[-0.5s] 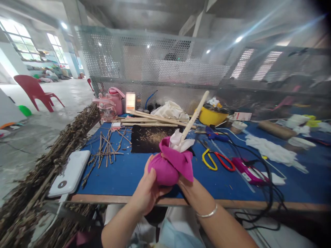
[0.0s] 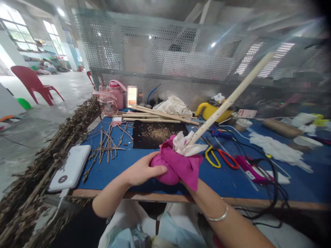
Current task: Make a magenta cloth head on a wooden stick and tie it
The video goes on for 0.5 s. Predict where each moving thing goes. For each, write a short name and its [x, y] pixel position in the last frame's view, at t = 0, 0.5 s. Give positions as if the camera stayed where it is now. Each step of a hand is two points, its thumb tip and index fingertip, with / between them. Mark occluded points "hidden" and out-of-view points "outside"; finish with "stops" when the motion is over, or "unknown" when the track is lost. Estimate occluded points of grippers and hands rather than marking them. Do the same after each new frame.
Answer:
wooden stick with magenta cloth head: [184, 150] [177, 139]
left hand: [171, 171]/[171, 158] [167, 118]/[162, 105]

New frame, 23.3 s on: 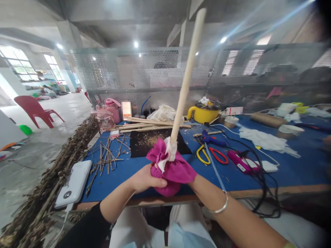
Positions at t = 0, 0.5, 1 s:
wooden stick with magenta cloth head: [171, 153] [170, 151] [154, 144]
left hand: [167, 184]/[173, 168] [173, 174]/[175, 162] [164, 152]/[160, 149]

